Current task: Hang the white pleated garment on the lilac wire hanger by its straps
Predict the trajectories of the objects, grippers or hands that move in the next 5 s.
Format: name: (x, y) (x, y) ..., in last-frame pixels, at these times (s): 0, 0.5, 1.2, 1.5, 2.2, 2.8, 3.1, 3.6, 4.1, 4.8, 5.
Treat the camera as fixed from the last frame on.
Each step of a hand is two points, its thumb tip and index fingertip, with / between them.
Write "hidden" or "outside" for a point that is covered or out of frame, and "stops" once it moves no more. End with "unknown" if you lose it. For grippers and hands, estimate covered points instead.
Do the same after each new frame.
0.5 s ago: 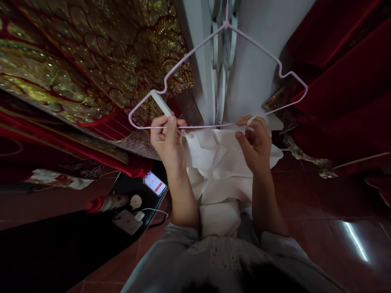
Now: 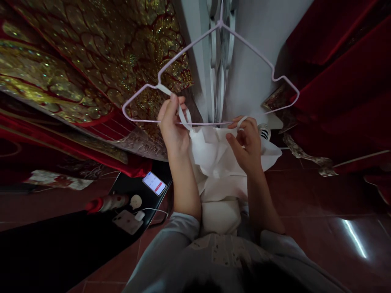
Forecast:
lilac wire hanger: (216, 83) (219, 78) (228, 79) (220, 80) (223, 78) (216, 79) (220, 79) (222, 80) (225, 78) (227, 80) (226, 81)
left hand: (158, 91)/(176, 100) (170, 118)/(177, 122) (176, 119)/(186, 124) (179, 121)/(188, 123) (108, 109)/(108, 95) (164, 119)/(173, 121) (170, 119)/(176, 125) (169, 118)/(174, 126) (176, 121)/(179, 117) (167, 94)/(168, 98) (148, 96)/(147, 96)

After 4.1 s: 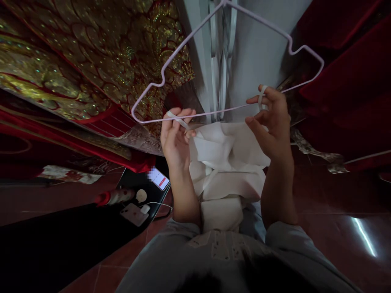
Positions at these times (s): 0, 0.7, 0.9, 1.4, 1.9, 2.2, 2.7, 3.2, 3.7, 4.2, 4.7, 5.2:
lilac wire hanger: (226, 68) (228, 71) (227, 72) (228, 67) (222, 71) (223, 70) (221, 71) (225, 72) (225, 70) (222, 71) (224, 72) (217, 69)
white pleated garment with straps: (225, 167) (219, 169) (220, 168) (226, 166) (225, 166) (225, 166) (221, 166) (220, 168) (220, 168) (221, 165) (219, 165) (216, 167)
left hand: (175, 117)/(178, 112) (166, 89)/(166, 92) (147, 92)/(145, 91) (173, 108)/(181, 119) (172, 112)/(179, 121) (173, 112)/(179, 122) (175, 115)/(181, 122) (181, 122)/(176, 126) (183, 139)/(182, 139) (89, 124)/(117, 94) (103, 126)/(110, 108) (164, 114)/(167, 114)
right hand: (244, 120)/(256, 93) (249, 121)/(257, 100) (246, 123)/(255, 101) (319, 88)/(323, 82) (276, 77)/(295, 58) (280, 80)/(313, 44) (223, 132)/(220, 118) (226, 132)/(224, 115) (228, 132)/(226, 115) (228, 132)/(224, 114) (230, 131)/(226, 115) (251, 130)/(267, 111)

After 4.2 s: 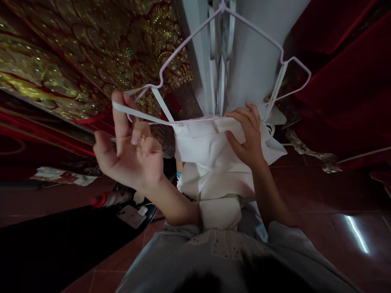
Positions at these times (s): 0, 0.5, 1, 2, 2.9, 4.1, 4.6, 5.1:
left hand: (91, 123)/(119, 94) (103, 125)/(111, 107) (165, 114)/(167, 114) (165, 116)/(168, 122) (169, 114)/(168, 121) (129, 111)/(121, 105) (147, 83)/(151, 90) (148, 105)/(160, 115)
right hand: (227, 132)/(223, 115) (229, 132)/(225, 116) (249, 130)/(264, 112) (261, 125)/(269, 116) unknown

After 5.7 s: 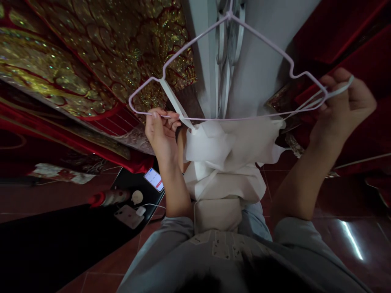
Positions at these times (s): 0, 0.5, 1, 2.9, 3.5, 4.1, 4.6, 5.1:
lilac wire hanger: (229, 77) (237, 76) (231, 79) (229, 75) (232, 72) (234, 76) (224, 76) (231, 77)
left hand: (151, 104)/(163, 116) (162, 108)/(171, 119) (171, 113)/(177, 122) (162, 109)/(173, 120) (126, 118)/(114, 107) (167, 105)/(156, 93) (145, 101)/(155, 104) (154, 105)/(166, 119)
right hand: (335, 86)/(332, 76) (287, 89)/(301, 68) (226, 139)/(227, 117) (247, 110)/(263, 76) (252, 124)/(265, 98) (258, 119)/(265, 100) (266, 118)/(252, 108) (300, 98)/(316, 82)

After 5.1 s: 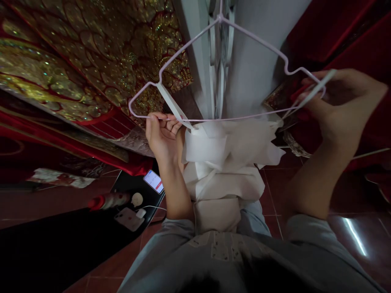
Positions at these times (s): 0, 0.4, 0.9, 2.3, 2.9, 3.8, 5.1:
left hand: (149, 108)/(162, 121) (155, 110)/(165, 122) (157, 122)/(173, 124) (132, 117)/(158, 126) (150, 117)/(166, 127) (138, 90)/(147, 101) (122, 103)/(152, 131)
right hand: (292, 97)/(307, 80) (282, 103)/(279, 94) (230, 131)/(229, 116) (313, 98)/(376, 44) (238, 129)/(257, 94) (239, 134)/(253, 111) (246, 107)/(280, 61)

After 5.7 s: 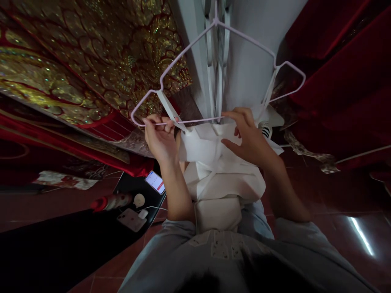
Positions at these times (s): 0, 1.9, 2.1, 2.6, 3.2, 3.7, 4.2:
lilac wire hanger: (218, 80) (214, 80) (221, 78) (225, 77) (226, 78) (224, 81) (220, 80)
left hand: (135, 110)/(160, 124) (157, 117)/(168, 126) (163, 116)/(173, 126) (139, 113)/(136, 110) (148, 106)/(159, 109) (152, 108)/(165, 119) (150, 109)/(161, 119)
right hand: (222, 142)/(219, 117) (322, 94)/(318, 79) (253, 123)/(262, 101) (249, 123)/(255, 101) (252, 123)/(248, 105) (319, 84)/(328, 79) (263, 91)/(289, 64)

